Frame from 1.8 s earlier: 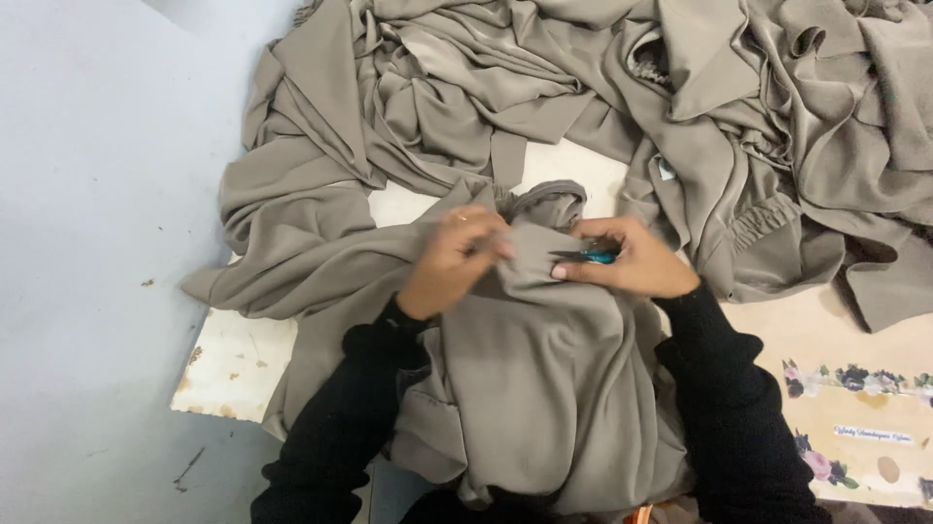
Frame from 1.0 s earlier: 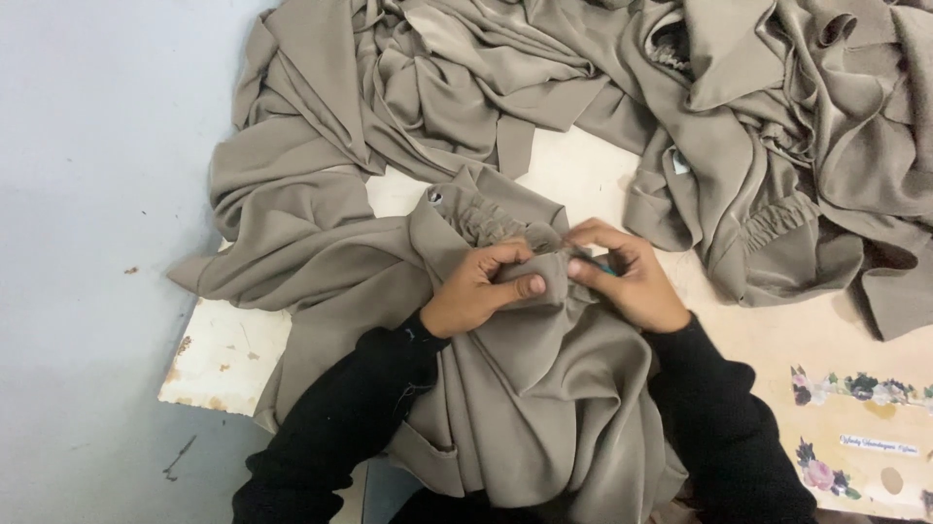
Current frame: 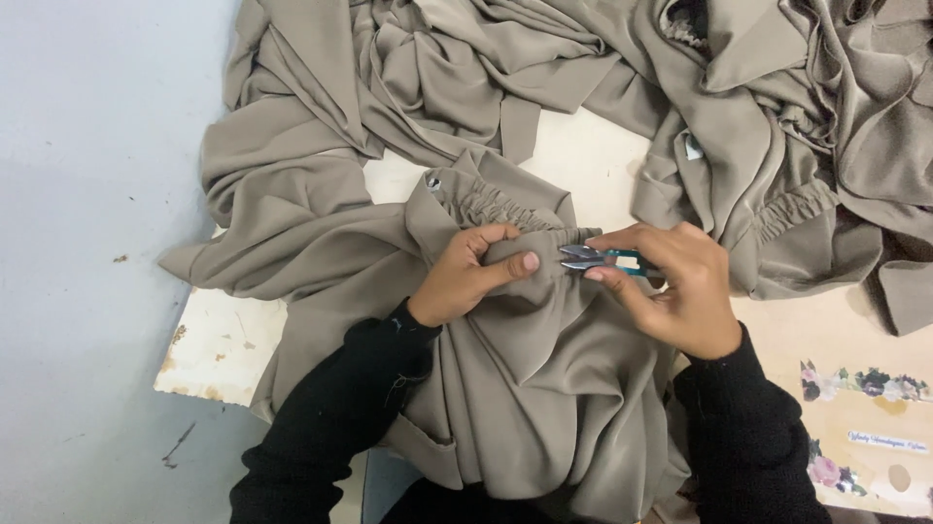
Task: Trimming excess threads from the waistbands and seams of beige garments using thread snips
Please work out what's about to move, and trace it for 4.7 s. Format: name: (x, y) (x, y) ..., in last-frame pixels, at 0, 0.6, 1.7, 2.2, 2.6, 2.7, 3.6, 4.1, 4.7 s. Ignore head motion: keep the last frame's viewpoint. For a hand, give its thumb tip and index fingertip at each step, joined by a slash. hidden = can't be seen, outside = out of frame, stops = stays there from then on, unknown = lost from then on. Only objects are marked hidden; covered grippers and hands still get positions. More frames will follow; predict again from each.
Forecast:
teal thread snips: (606, 261) (610, 253) (590, 276) (570, 300) (564, 297) (549, 300) (609, 284) (641, 383) (574, 274)
left hand: (536, 257)/(527, 250) (540, 272)/(528, 268) (534, 247)/(542, 246) (531, 237)/(547, 233) (536, 242)/(545, 234) (537, 249)/(542, 242) (548, 290)/(544, 266) (523, 268)/(507, 290) (528, 279)/(519, 294)
right hand: (591, 267)/(595, 247) (588, 261)/(595, 242) (577, 269)/(576, 271) (564, 285)/(558, 265) (568, 266)/(565, 259) (569, 265)/(565, 265) (564, 283)/(575, 228) (603, 404)/(595, 394) (583, 268)/(580, 254)

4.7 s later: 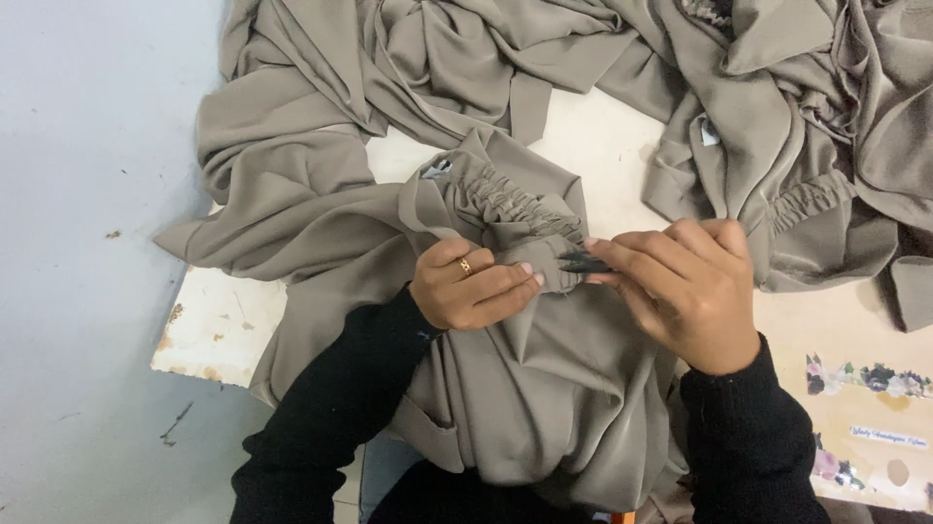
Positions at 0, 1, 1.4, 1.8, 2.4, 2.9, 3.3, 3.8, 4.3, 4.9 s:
teal thread snips: (586, 263) (574, 279) (602, 264) (603, 266) (617, 305) (857, 191) (697, 254) (792, 211) (604, 282) (645, 257)
beige elastic-waist trousers: (522, 342) (519, 344) (525, 355) (523, 355) (522, 347) (551, 324) (549, 347) (547, 327) (535, 338) (533, 332)
left hand: (538, 268)/(528, 283) (533, 266)/(529, 279) (535, 292)/(532, 302) (539, 295)/(534, 308) (552, 273)/(531, 282) (458, 225)/(445, 217) (537, 300)/(510, 260) (499, 239)/(506, 185) (565, 284)/(530, 209) (492, 260)/(493, 204)
right hand: (596, 257)/(594, 243) (596, 271)/(583, 265) (589, 281)/(586, 253) (593, 275)/(591, 254) (565, 310)/(579, 247) (794, 178)/(793, 181) (640, 259)/(641, 254) (721, 187)/(726, 199) (570, 243)/(569, 245) (590, 248)/(599, 229)

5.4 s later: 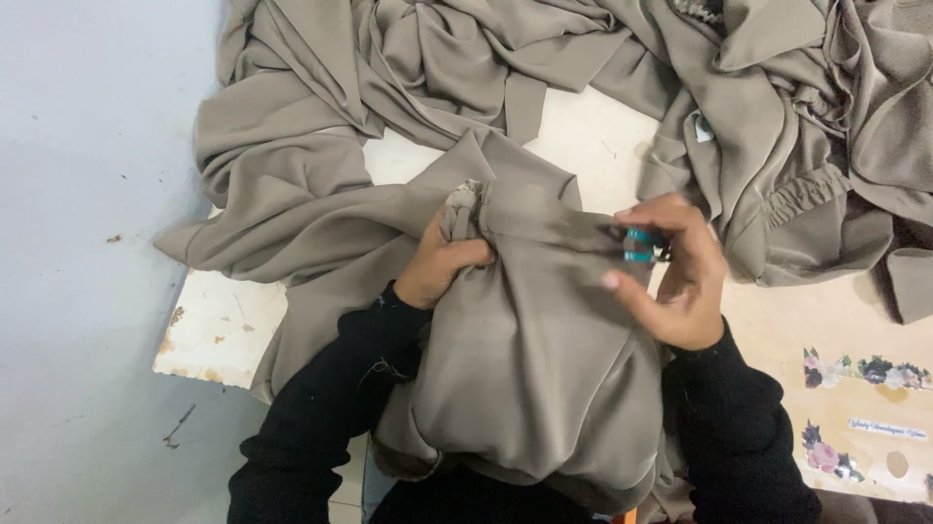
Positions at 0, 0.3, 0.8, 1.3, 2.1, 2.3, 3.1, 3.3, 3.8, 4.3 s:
teal thread snips: (636, 243) (583, 243) (601, 258) (636, 279) (612, 302) (597, 242) (558, 244) stops
left hand: (488, 257)/(492, 216) (489, 259)/(494, 220) (526, 264)/(504, 197) (518, 262)/(490, 202) (524, 270)/(475, 207) (520, 269)/(459, 206) (531, 271)/(461, 205) (531, 270)/(465, 202) (521, 280)/(498, 224) (523, 274)/(494, 210)
right hand: (597, 269)/(615, 223) (573, 247)/(581, 230) (570, 259)/(585, 227) (572, 303)/(580, 290) (565, 300)/(561, 298) (573, 268)/(584, 227) (566, 242)/(570, 235) stops

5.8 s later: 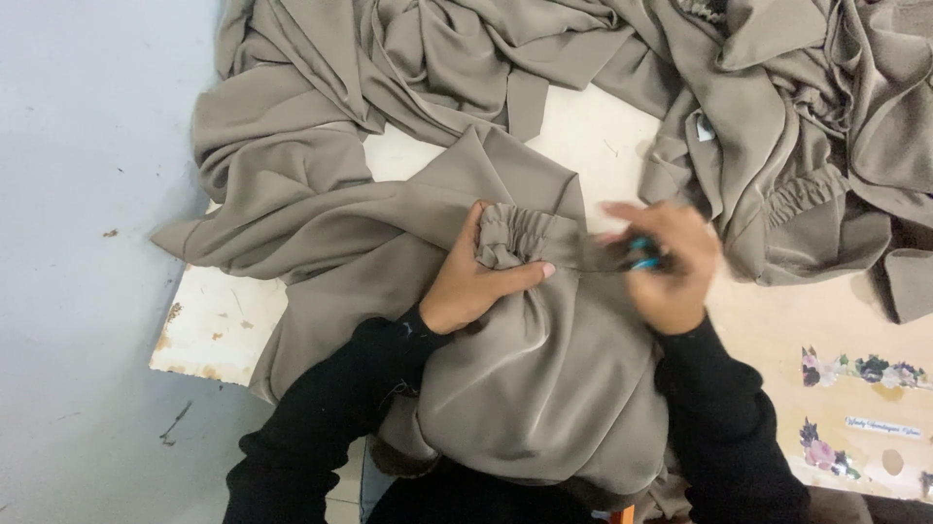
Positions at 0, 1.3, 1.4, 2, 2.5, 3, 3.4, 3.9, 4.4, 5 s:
teal thread snips: (639, 253) (593, 231) (598, 231) (607, 277) (700, 215) (676, 209) (576, 253) (563, 259) (553, 259) (624, 256)
left hand: (553, 274)/(510, 212) (544, 260)/(507, 217) (545, 261)/(510, 223) (549, 266)/(507, 237) (561, 283)/(521, 231) (541, 265)/(530, 237) (533, 230)/(508, 227) (530, 231)/(506, 229) (529, 232)/(515, 230) (505, 253)/(516, 229)
right hand: (602, 230)/(604, 223) (576, 231)/(592, 228) (582, 229)/(595, 222) (572, 257)/(567, 251) (671, 204)/(656, 213) (610, 202)/(612, 205) (561, 253)/(575, 241) (568, 259)/(575, 254) (568, 254)/(571, 253) (580, 273)/(582, 230)

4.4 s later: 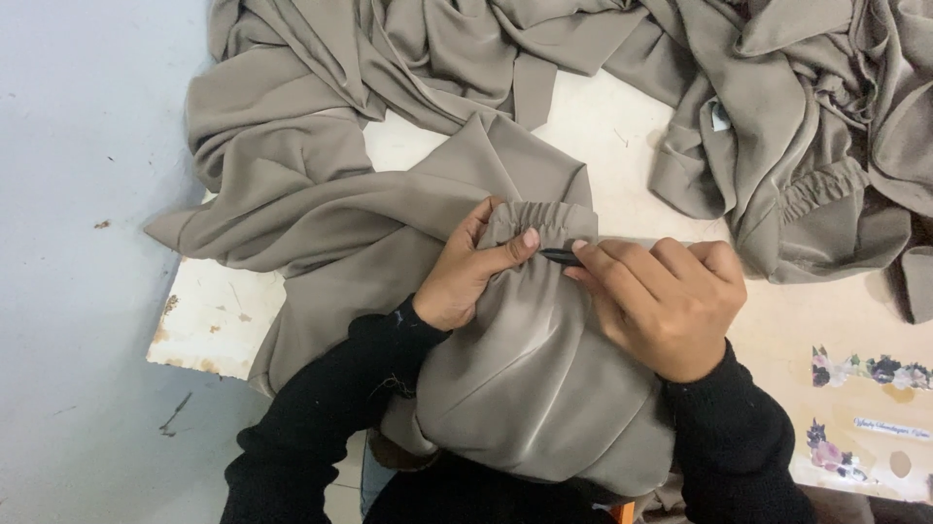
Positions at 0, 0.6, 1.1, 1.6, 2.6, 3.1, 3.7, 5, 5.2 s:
teal thread snips: (563, 258) (636, 254) (609, 271) (571, 305) (572, 251) (556, 251) (583, 246) (730, 211) (721, 237)
left hand: (537, 228)/(521, 225) (512, 250)/(523, 225) (509, 198)/(548, 283) (514, 181)/(529, 199) (520, 201)/(520, 208) (523, 200)/(520, 210) (528, 214)/(522, 214) (553, 262)/(559, 235) (555, 259)/(561, 229)
right hand: (578, 252)/(582, 252) (589, 271)/(592, 226) (629, 228)/(638, 252) (600, 263)/(598, 283) (573, 265)/(576, 246) (583, 258)/(577, 252) (583, 248)/(588, 240) (686, 196)/(691, 204) (686, 201)/(673, 220)

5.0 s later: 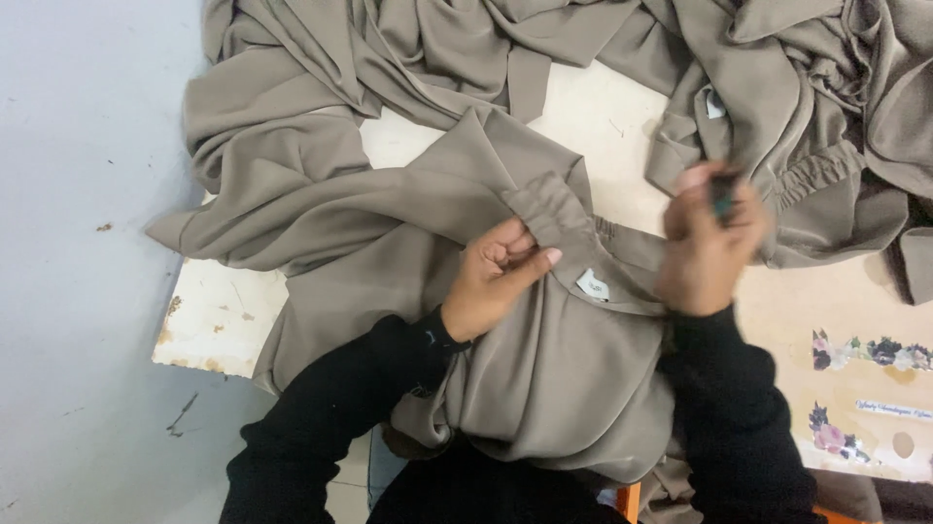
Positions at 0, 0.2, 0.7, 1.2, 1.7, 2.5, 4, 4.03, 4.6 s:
teal thread snips: (722, 198) (712, 223) (570, 273) (641, 244) (620, 307) (592, 222) (587, 226) (593, 228) (602, 234)
left hand: (549, 254)/(553, 227) (550, 251)/(555, 221) (560, 276)/(558, 207) (553, 266)/(543, 203) (543, 253)/(530, 197) (550, 258)/(539, 203) (553, 255)/(536, 233) (552, 255)/(539, 235) (533, 253)/(522, 266)
right hand: (678, 185)/(683, 192) (678, 190)/(665, 209) (555, 255)/(553, 234) (610, 220)/(604, 225) (586, 318)/(570, 298) (589, 221)/(596, 211) (584, 223)/(591, 212) (585, 223)/(593, 214) (578, 234)/(594, 215)

